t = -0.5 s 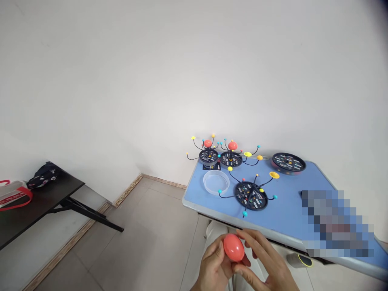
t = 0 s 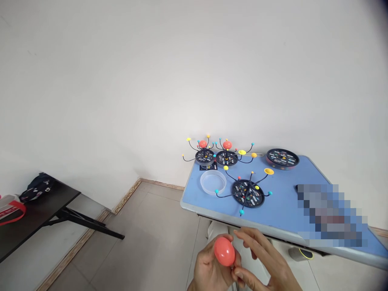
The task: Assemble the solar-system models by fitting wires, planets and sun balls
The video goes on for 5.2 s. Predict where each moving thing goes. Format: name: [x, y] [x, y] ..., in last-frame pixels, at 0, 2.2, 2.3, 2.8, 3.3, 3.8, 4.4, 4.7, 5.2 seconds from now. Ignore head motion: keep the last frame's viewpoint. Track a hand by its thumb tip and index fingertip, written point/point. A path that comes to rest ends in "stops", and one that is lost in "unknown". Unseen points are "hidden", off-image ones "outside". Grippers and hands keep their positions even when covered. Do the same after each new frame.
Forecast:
red sun ball: [224, 251] [244, 247] [244, 248] [246, 244] [259, 233] [268, 178] [252, 178] [253, 179] [255, 181]
left hand: [222, 242]/[233, 238] [256, 262]/[243, 237] [254, 264]/[244, 236] [253, 260]/[240, 226] [272, 248]/[259, 210] [235, 187]/[239, 186] [240, 188]/[247, 191] [246, 190]/[251, 187] [248, 190]/[250, 187]
right hand: [238, 265]/[235, 234] [251, 257]/[237, 238] [250, 254]/[236, 244] [254, 239]/[238, 237] [265, 221]/[252, 223] [265, 171]/[264, 181] [242, 175]/[257, 183] [244, 175]/[259, 185] [248, 174]/[258, 183]

